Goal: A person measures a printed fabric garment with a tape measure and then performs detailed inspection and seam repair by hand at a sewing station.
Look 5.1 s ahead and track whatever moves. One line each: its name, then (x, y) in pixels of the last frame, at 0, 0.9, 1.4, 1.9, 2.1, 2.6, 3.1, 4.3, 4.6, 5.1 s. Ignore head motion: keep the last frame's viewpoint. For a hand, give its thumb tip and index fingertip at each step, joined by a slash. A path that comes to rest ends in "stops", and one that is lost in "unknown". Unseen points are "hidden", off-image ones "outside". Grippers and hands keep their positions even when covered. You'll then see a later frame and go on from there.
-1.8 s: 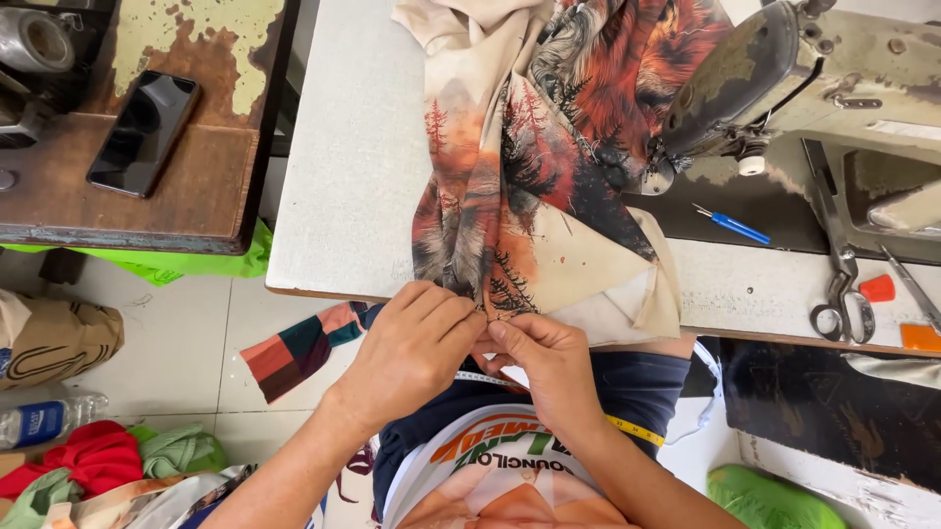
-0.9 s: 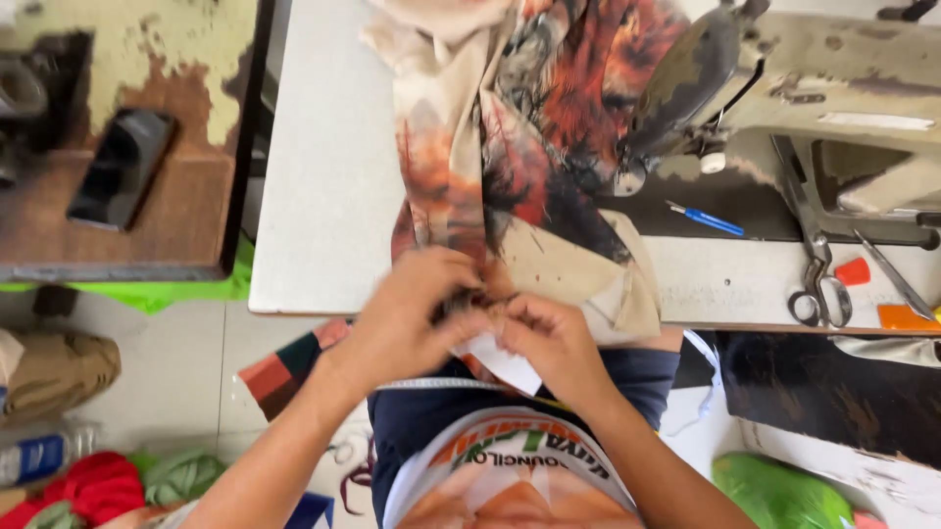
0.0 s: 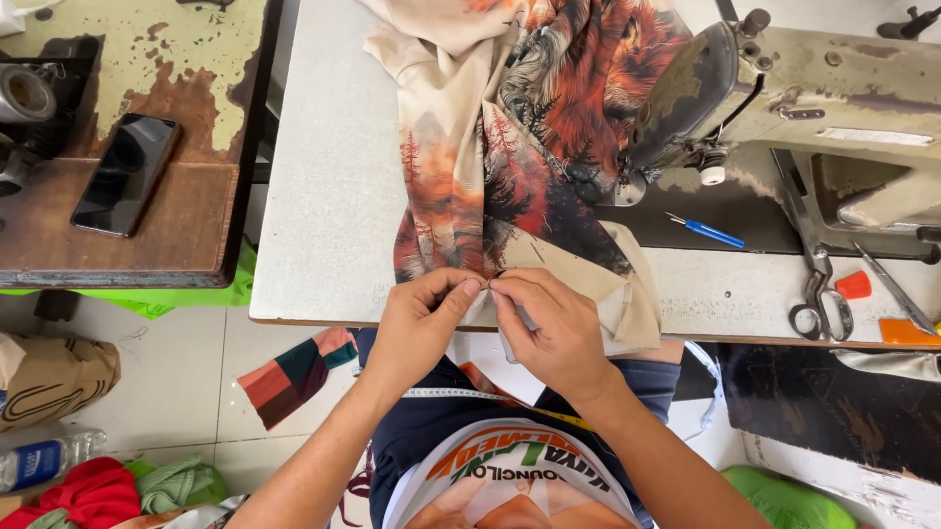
left hand: (475, 277)/(489, 282) (468, 266)/(482, 273) (457, 256)/(472, 263) (460, 255)/(475, 262) (471, 319)/(482, 328) (483, 342)/(484, 340) (465, 322)/(468, 327) (492, 287)/(506, 281) (492, 281)/(511, 276) (488, 278)/(508, 271)
right hand: (498, 288)/(491, 285) (492, 278)/(486, 276) (522, 262)/(522, 267) (522, 277)/(516, 283) (500, 297)/(491, 322) (495, 345)/(489, 352) (486, 351)/(489, 373) (504, 294)/(499, 276) (511, 287)/(499, 277) (515, 285)/(506, 277)

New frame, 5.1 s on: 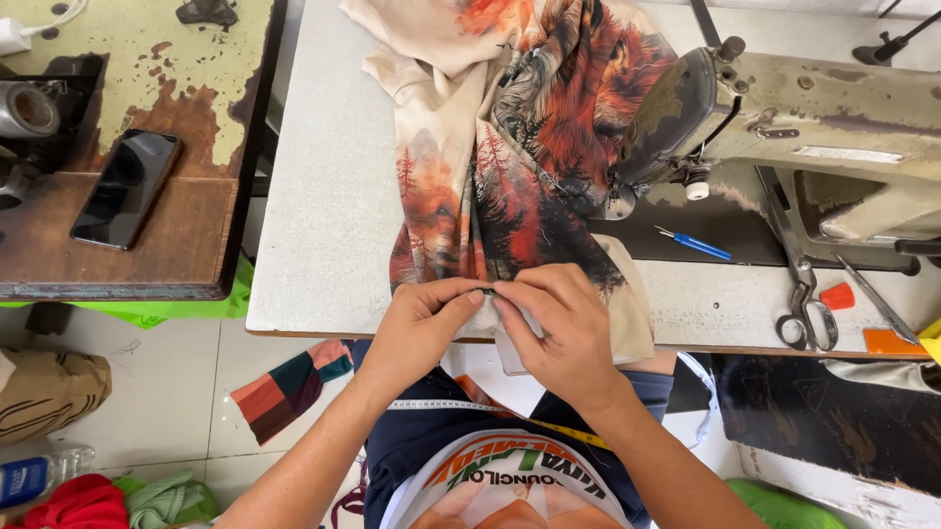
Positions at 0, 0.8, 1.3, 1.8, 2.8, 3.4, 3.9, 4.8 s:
left hand: (479, 288)/(498, 281) (446, 277)/(469, 266) (423, 353)/(450, 344) (427, 366)/(452, 355) (460, 353)/(459, 353) (470, 370)/(461, 375) (472, 365)/(476, 359) (479, 387)/(479, 393)
right hand: (505, 294)/(496, 287) (527, 322)/(515, 326) (484, 352)/(499, 365) (489, 365)/(483, 373) (484, 374)/(480, 381) (472, 385)/(475, 388) (480, 378)/(484, 373) (479, 393)/(493, 387)

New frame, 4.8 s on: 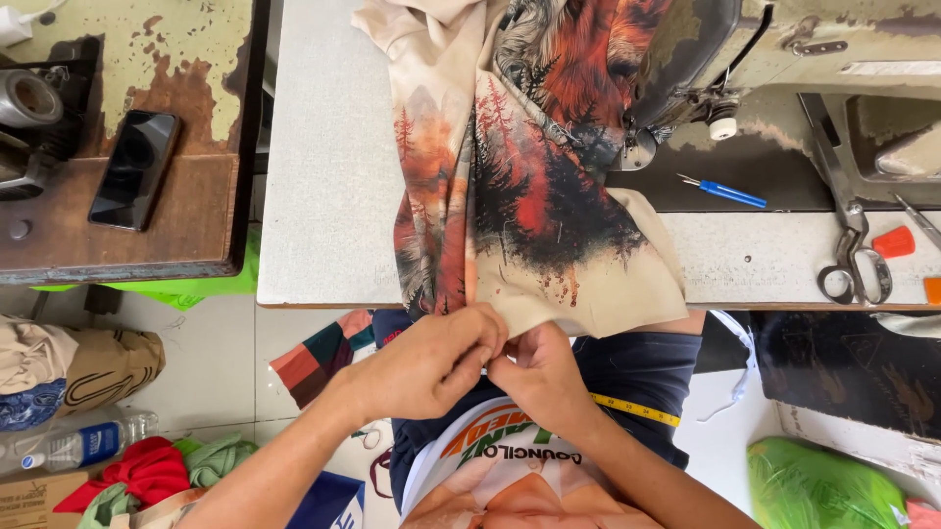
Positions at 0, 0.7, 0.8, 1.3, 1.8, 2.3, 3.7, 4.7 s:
left hand: (481, 350)/(481, 356) (473, 278)/(482, 273) (467, 267)/(482, 263) (480, 263)/(491, 264) (483, 248)/(495, 252) (475, 245)/(486, 251) (479, 232)/(493, 224) (343, 190)/(374, 187)
right hand: (489, 356)/(503, 349) (528, 275)/(523, 266) (530, 268)/(525, 255) (500, 267)/(494, 262) (506, 254)/(494, 252) (528, 237)/(519, 243) (495, 247)/(497, 196) (667, 230)/(667, 201)

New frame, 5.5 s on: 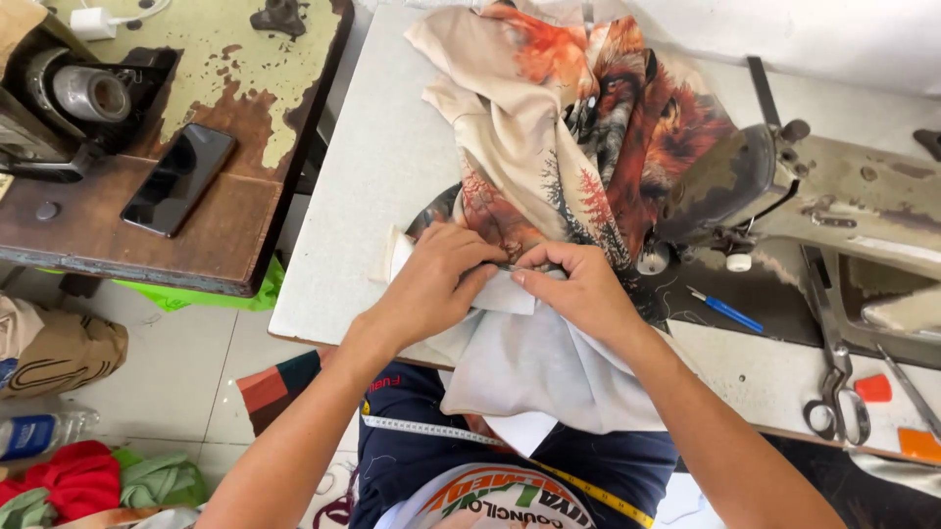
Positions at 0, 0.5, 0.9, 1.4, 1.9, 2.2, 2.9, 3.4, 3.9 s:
fox and forest print garment: (551, 213) (555, 200) (565, 206) (568, 203) (573, 204) (567, 209) (567, 208) (562, 202) (566, 210)
left hand: (493, 268)/(504, 256) (481, 288)/(485, 289) (513, 304)/(514, 291) (488, 275)/(495, 283) (518, 269)/(517, 255) (514, 269)/(516, 263) (498, 242)/(505, 251) (511, 238)/(517, 242) (506, 271)/(512, 268)
right hand: (521, 279)/(514, 270) (519, 287)/(520, 295) (516, 297)/(526, 305) (525, 282)/(534, 288) (529, 267)/(519, 265) (524, 263)/(512, 262) (532, 253)/(519, 246) (537, 258)/(527, 257) (525, 263)/(524, 261)

